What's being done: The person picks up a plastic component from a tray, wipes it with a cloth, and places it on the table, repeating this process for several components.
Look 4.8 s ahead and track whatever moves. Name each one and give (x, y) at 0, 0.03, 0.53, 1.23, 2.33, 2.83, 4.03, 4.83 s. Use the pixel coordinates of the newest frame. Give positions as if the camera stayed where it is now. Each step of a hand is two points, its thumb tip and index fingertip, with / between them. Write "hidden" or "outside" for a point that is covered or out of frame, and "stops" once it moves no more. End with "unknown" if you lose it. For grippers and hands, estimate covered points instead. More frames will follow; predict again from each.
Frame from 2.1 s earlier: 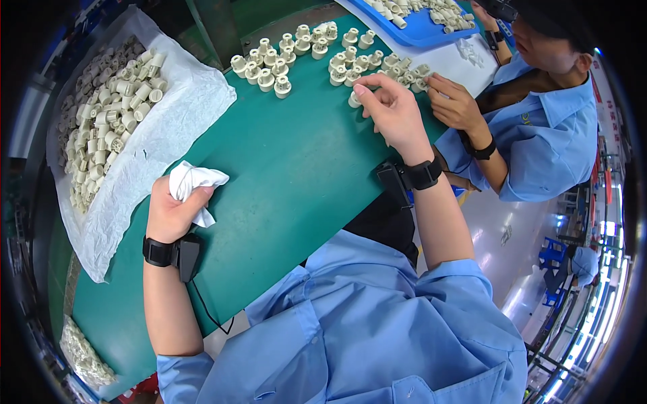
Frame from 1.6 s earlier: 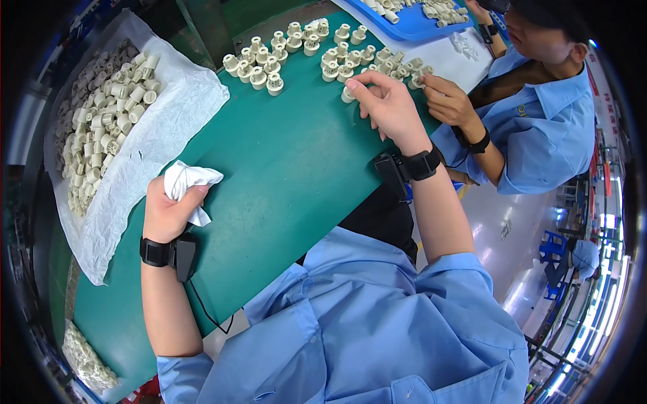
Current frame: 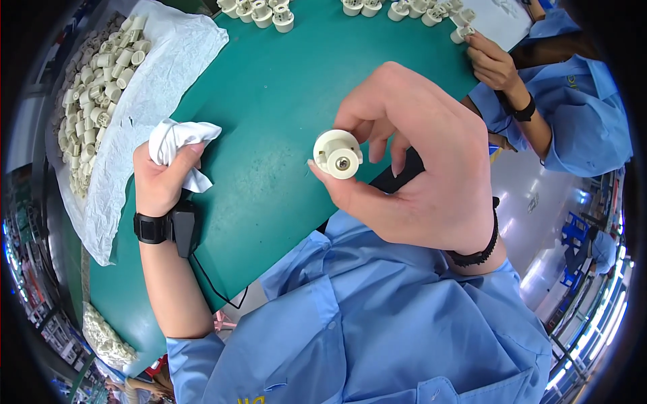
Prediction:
white cloth: (180, 143) (180, 144) (179, 142) (179, 144) (180, 144) (180, 141) (180, 141) (273, 181)
cream plastic socket component: (338, 154) (336, 156) (319, 165) (366, 32) (363, 37) stops
cream plastic socket component: hidden hidden hidden hidden (413, 102) (329, 178) (320, 182) (302, 152)
left hand: (195, 145)/(196, 135) (195, 145)/(196, 135) (195, 143)/(198, 135) (195, 145)/(195, 139) (196, 146)/(197, 139) (195, 146)/(198, 140) (195, 146)/(195, 136) (268, 193)/(260, 187)
right hand: (340, 154)/(352, 130) (340, 157)/(349, 133) (339, 163)/(343, 142) (363, 48)/(375, 28) (401, 109)/(415, 90) (362, 179)/(334, 146) (346, 187)/(306, 154) (317, 156)/(299, 144)

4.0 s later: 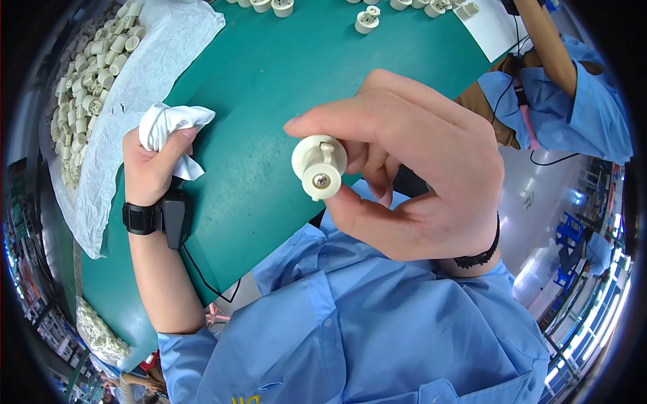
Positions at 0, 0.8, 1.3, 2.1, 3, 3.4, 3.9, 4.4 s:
white cloth: (172, 127) (268, 168) (260, 169) (250, 164) (257, 175) (239, 171) (259, 172) (254, 166)
cream plastic socket component: (319, 165) (298, 139) (293, 142) (297, 146) stops
left hand: (187, 131)/(188, 122) (262, 181)/(254, 175) (257, 177)/(248, 171) (240, 172)/(235, 169) (241, 176)/(243, 174) (234, 181)/(230, 174) (249, 180)/(244, 177) (243, 173)/(238, 171)
right hand: (347, 171)/(306, 132) (315, 143)/(296, 130) (304, 150)/(294, 136) (297, 161)/(303, 140) (297, 154)/(297, 139) stops

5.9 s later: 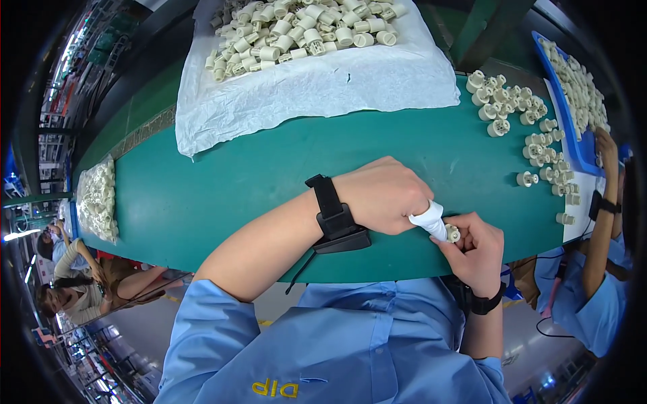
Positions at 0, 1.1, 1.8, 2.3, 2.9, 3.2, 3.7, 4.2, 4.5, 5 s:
white cloth: (431, 219) (434, 175) (238, 45) (263, 81) (234, 276) (286, 260) (301, 239) (355, 249) (353, 244) (272, 77)
cream plastic socket component: hidden hidden (266, 51) (316, 91) (321, 245) (345, 249) (278, 315) (295, 261) (297, 254) (283, 43)
left hand: (410, 218)/(405, 213) (423, 187)/(426, 182) (282, 58)/(242, 61) (320, 107)/(294, 36) (338, 263)/(296, 198) (354, 286)/(339, 192) (308, 349)/(353, 301) (302, 290)/(346, 261) (295, 285)/(346, 249) (261, 49)/(282, 34)

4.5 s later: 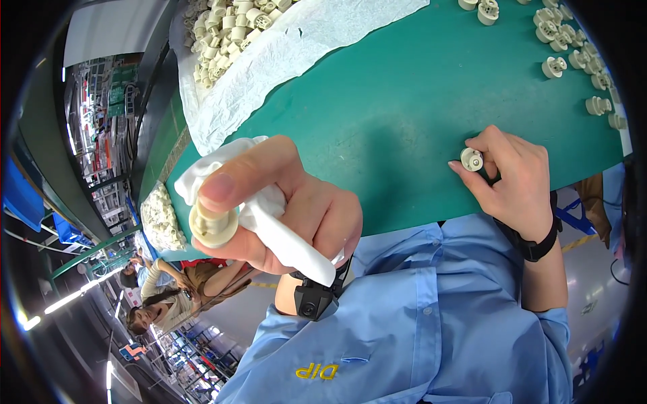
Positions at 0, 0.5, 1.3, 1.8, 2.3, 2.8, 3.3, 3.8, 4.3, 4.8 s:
white cloth: (255, 202) (212, 76) (404, 120) (277, 98) (256, 74) (192, 102) (433, 175) (421, 167) (426, 160) (434, 145)
cream plastic socket component: (471, 159) (472, 155) (476, 146) (475, 149) (473, 151) (474, 150) (473, 151) (470, 152) (472, 152) (477, 151)
cream plastic socket component: (213, 222) (200, 48) (321, 97) (321, 88) (284, 64) hidden hidden hidden hidden hidden
left hand: (212, 250)/(211, 211) (181, 66)/(205, 38) (424, 141)/(424, 129) (316, 105)/(306, 88) (293, 73)/(272, 52) (231, 86)/(205, 72) (414, 179)/(419, 171) (413, 171)/(413, 162) (421, 166)/(418, 159) (428, 154)/(433, 152)
right hand: (466, 162)/(485, 156) (463, 161)/(480, 153) (464, 151)/(472, 138) (468, 156)/(475, 147) (468, 156)/(478, 150) (466, 157)/(475, 146) (465, 156)/(474, 145) stops

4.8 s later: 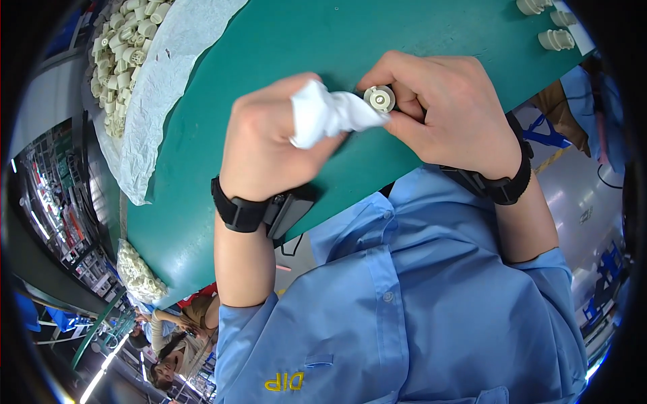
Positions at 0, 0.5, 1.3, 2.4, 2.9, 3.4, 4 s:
white cloth: (330, 113) (236, 90) (247, 80) (245, 81) (263, 65) (267, 56) (269, 54)
cream plastic socket component: (379, 99) (405, 76) (553, 41) stops
left hand: (328, 125)/(330, 121) (257, 95)/(258, 82) (268, 93)/(273, 78) (265, 90)/(271, 76) (272, 85)/(282, 72) (276, 81)/(283, 73) (277, 78)/(288, 67)
right hand: (382, 109)/(377, 89) (373, 102)/(356, 78) unknown

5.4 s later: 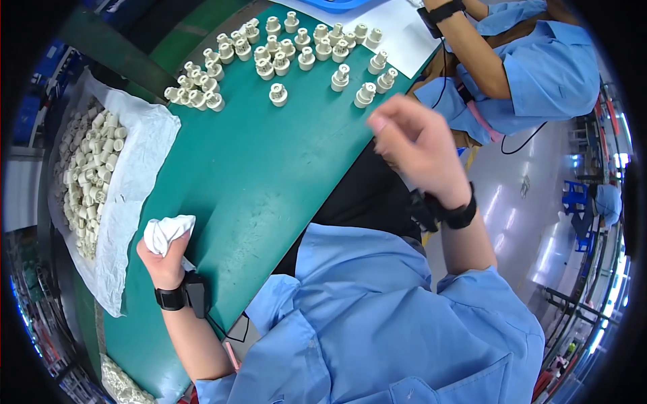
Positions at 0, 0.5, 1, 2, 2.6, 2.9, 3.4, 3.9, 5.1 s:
white cloth: (167, 232) (167, 241) (170, 258) (169, 252) (170, 262) (168, 258) (169, 241) (174, 236) (175, 236)
left hand: (183, 235)/(174, 221) (182, 240)/(174, 230) (186, 254)/(177, 246) (185, 252)/(176, 242) (186, 261)/(175, 246) (186, 257)/(173, 245) (181, 241)/(174, 232) (187, 239)/(185, 231) (188, 240)/(186, 233)
right hand: (375, 127)/(372, 124) (390, 64)/(400, 82) (389, 70)/(405, 87) (380, 46)/(406, 78) (384, 55)/(410, 78) (377, 54)/(404, 77) (367, 51)/(397, 75) (360, 80)/(398, 69) (368, 79)/(397, 72)

